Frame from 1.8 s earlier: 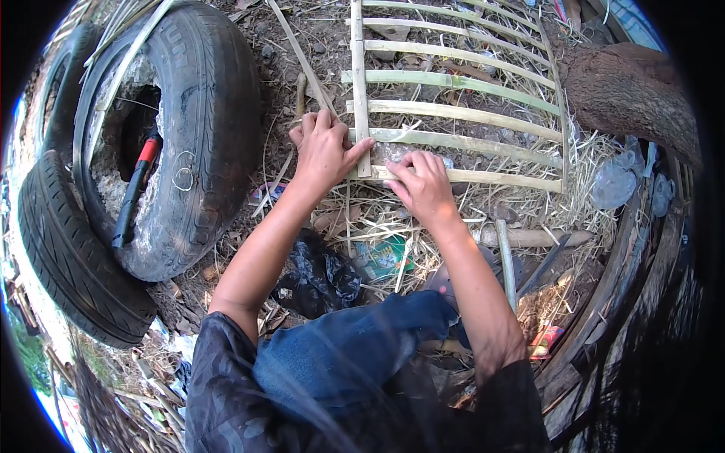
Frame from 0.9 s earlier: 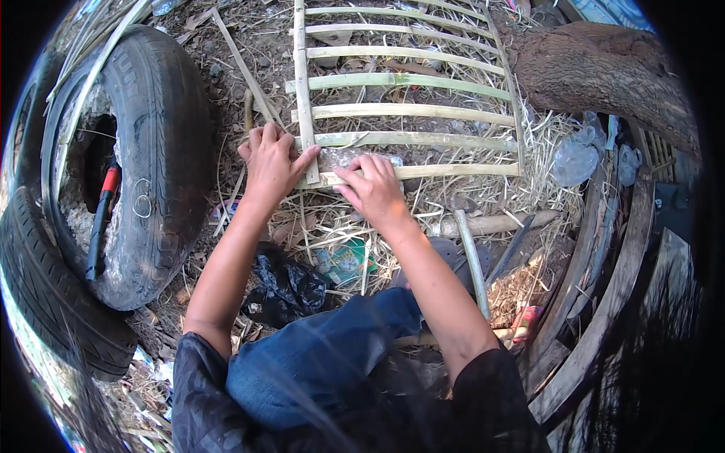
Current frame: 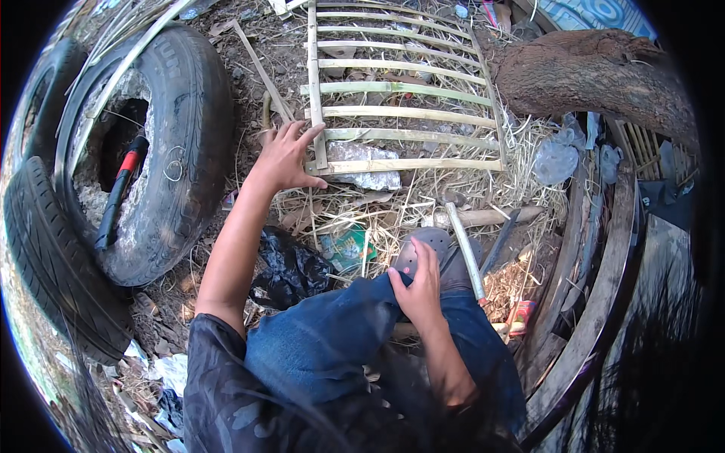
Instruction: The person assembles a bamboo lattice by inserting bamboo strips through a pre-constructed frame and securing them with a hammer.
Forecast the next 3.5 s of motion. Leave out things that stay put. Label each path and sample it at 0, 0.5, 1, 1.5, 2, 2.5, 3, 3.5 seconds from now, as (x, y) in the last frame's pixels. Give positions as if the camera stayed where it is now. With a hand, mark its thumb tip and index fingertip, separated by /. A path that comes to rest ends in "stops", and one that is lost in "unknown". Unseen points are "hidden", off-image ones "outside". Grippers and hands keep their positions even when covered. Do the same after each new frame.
small nail: hidden hidden hidden hidden hidden hidden (319, 215) (327, 167)
left hand: (319, 172)/(322, 124) (314, 176)/(325, 137) (315, 178)/(324, 138) (244, 238)/(239, 231) (272, 212)/(272, 210) (254, 239)/(249, 238) (323, 221)/(322, 210) (290, 203)/(281, 196)
right hand: (394, 271)/(415, 239) (403, 296)/(425, 269) (403, 294)/(424, 268) (406, 293)/(420, 269) (403, 288)/(412, 262) (387, 271)/(394, 247) (325, 220)/(321, 212) (332, 168)/(332, 165)

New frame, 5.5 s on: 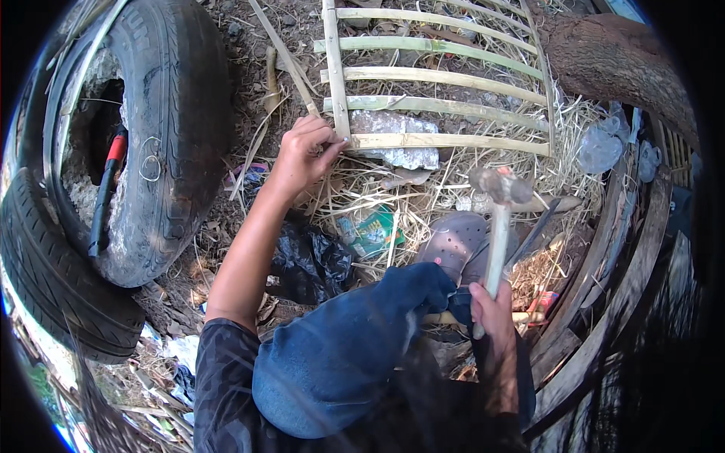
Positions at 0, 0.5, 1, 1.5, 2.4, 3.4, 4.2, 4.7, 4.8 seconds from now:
hammer with pale handle: (498, 240) (391, 193) (398, 189) (396, 186) (391, 183) (395, 183) (400, 175) (398, 177) (410, 172)
left hand: (342, 144)/(333, 143) (340, 149)/(333, 143) (341, 148)/(334, 144) (340, 150)/(333, 144) (349, 158)/(344, 114) (341, 165)/(344, 123) (323, 144)/(345, 127) (323, 151)/(350, 122) (323, 151)/(353, 120)
right hand: (470, 285)/(477, 297) (404, 255)/(413, 263) (412, 250)/(422, 262) (408, 246)/(421, 258) (407, 241)/(422, 260) (409, 247)/(423, 261) (418, 242)/(427, 251) stops

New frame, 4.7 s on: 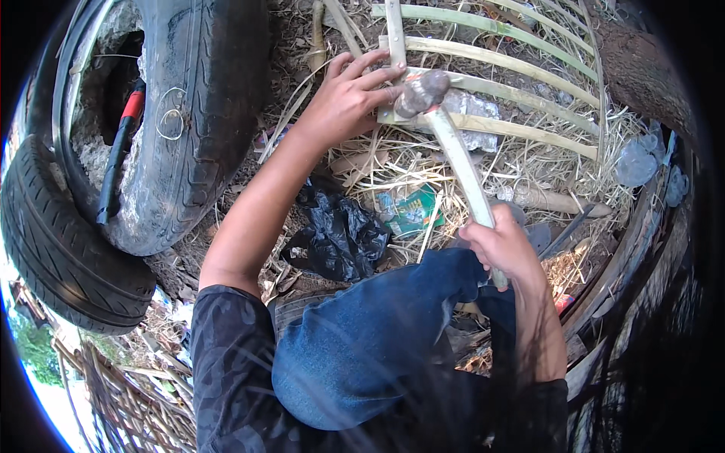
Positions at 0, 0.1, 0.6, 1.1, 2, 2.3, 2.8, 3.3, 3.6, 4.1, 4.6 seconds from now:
bamboo lattice frame: (501, 41) (499, 41) (499, 44) (501, 47) (506, 63) (507, 64) (500, 58) (503, 64) (501, 61) (499, 62) (498, 66)
hammer with pale handle: (459, 161) (473, 158) (460, 158) (457, 163) (502, 152) (473, 170) (503, 164) (475, 163) (454, 169) (446, 171) (459, 163)
left hand: (369, 119)/(404, 92) (369, 119)/(408, 90) (372, 119)/(396, 94) (370, 119)/(408, 91) (372, 122)/(415, 89) (374, 122)/(415, 91) (372, 112)/(414, 88) (372, 104)/(415, 89) (374, 106)/(416, 89) (375, 105)/(418, 86) (379, 107)/(420, 79)

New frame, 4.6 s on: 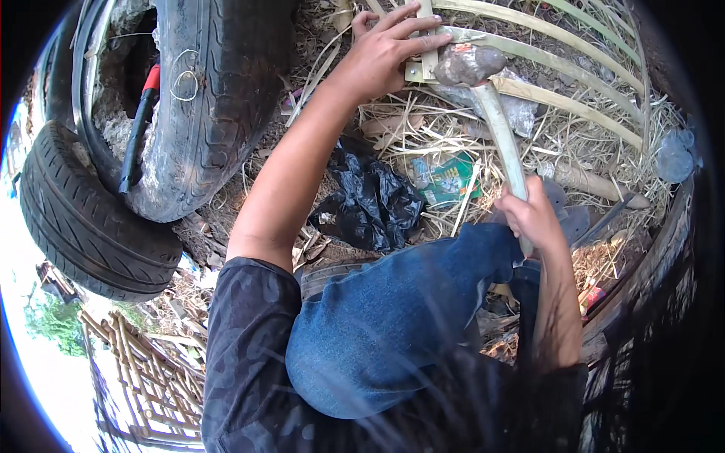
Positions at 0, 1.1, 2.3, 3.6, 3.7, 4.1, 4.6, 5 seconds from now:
bamboo lattice frame: (539, 29) (562, 36) (573, 46) outside outside outside stops
hammer with pale handle: (501, 131) (532, 125) (533, 129) (525, 160) (529, 175) (531, 191) (535, 198) (539, 193)
left hand: (414, 68)/(456, 39) (401, 61)/(448, 38) (402, 65)/(454, 35) (398, 61)/(425, 19) (413, 80)/(416, 39) (440, 78)/(419, 64) (442, 78)/(411, 68) (429, 40)/(388, 22)
right hand: (501, 206)/(514, 214) (502, 206)/(510, 210) (500, 205)/(506, 210) (510, 226)/(518, 235) (509, 230)/(518, 239) (508, 239)/(513, 254) (513, 246)/(514, 239) (517, 241)/(517, 255)

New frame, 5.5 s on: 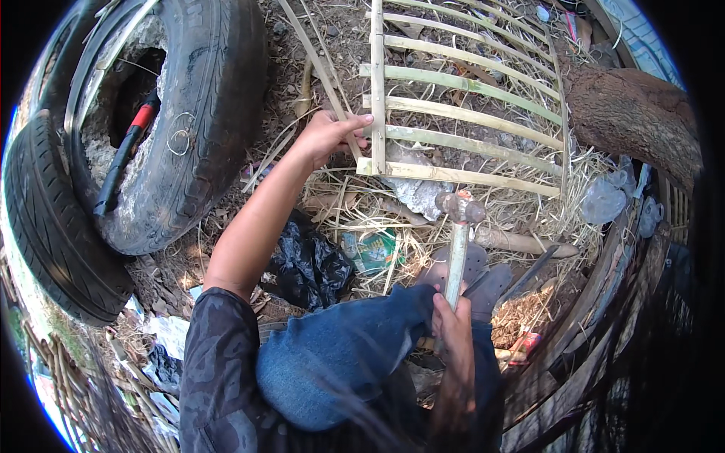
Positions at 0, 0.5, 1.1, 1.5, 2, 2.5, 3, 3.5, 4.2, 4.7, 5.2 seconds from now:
bamboo lattice frame: (473, 86) (478, 94) (472, 96) (471, 95) (464, 93) (468, 94) (492, 80) (556, 137) (610, 169) (579, 167) (565, 170)
hammer with pale handle: (458, 251) (443, 230) (433, 248) (419, 227) (429, 216) (430, 220) (513, 297) (505, 314) (503, 328) (500, 342) (500, 342)
long bamboo strip: (317, 62) (328, 65) (338, 76) (341, 81) (341, 91) (346, 95) (357, 67) (600, 74) (679, 214) (647, 124) outside
left hand: (371, 121)/(367, 127) (388, 128)/(379, 133) (388, 127)/(385, 133) (387, 124)/(382, 133) (392, 126)/(384, 135) (391, 124)/(385, 131) (414, 92)/(411, 102) (627, 167)/(586, 135) (634, 289)/(612, 257) (559, 266)/(527, 241) (461, 199)/(430, 228)
right hand: (436, 294)/(437, 306) (426, 276)/(431, 283) (423, 271)/(428, 266) (430, 266)/(433, 267) (433, 265)/(438, 271) (435, 259)/(441, 266) (497, 325)/(502, 329) (498, 347)/(501, 346) (529, 334)/(571, 315) (487, 309)/(501, 295) (448, 304)/(470, 294)

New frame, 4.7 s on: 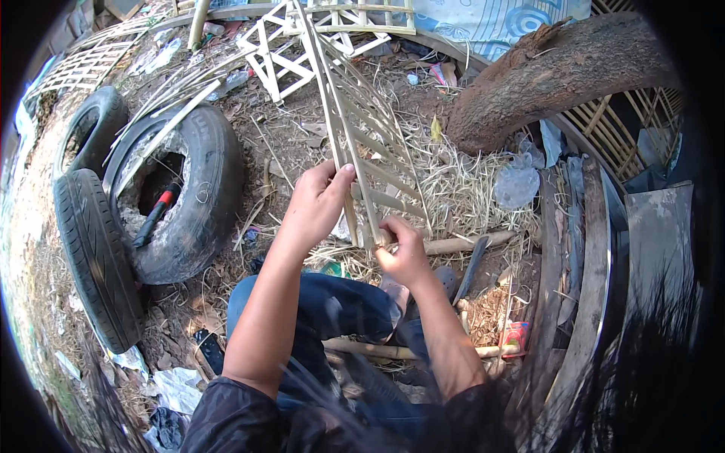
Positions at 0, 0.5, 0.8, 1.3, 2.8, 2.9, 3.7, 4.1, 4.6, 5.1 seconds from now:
bamboo lattice frame: (368, 142) (355, 145) (367, 139) (356, 139) (457, 148) (462, 149) (478, 163) (463, 145) (472, 142) (475, 151)
long bamboo strip: (325, 108) (282, 104) (278, 102) (295, 124) (468, 131) (473, 131) (506, 143) (499, 99) (503, 87) (503, 135)
left hand: (349, 167)/(353, 179) (304, 164)/(311, 191) (312, 157)/(328, 182) (328, 150)/(358, 169) (501, 233)/(518, 214) (505, 236)/(520, 215) (445, 186)/(454, 154) (432, 160)/(435, 126) (412, 128)/(409, 108) (419, 145)/(422, 105)
right hand: (378, 244)/(382, 232) (351, 247)/(359, 235) (372, 239)/(380, 230) (411, 223)/(419, 216) (556, 291)/(547, 284) (557, 291)/(548, 280) (586, 244)/(565, 234) (589, 159)/(569, 186) (632, 139)/(602, 160) (609, 202)/(583, 192)

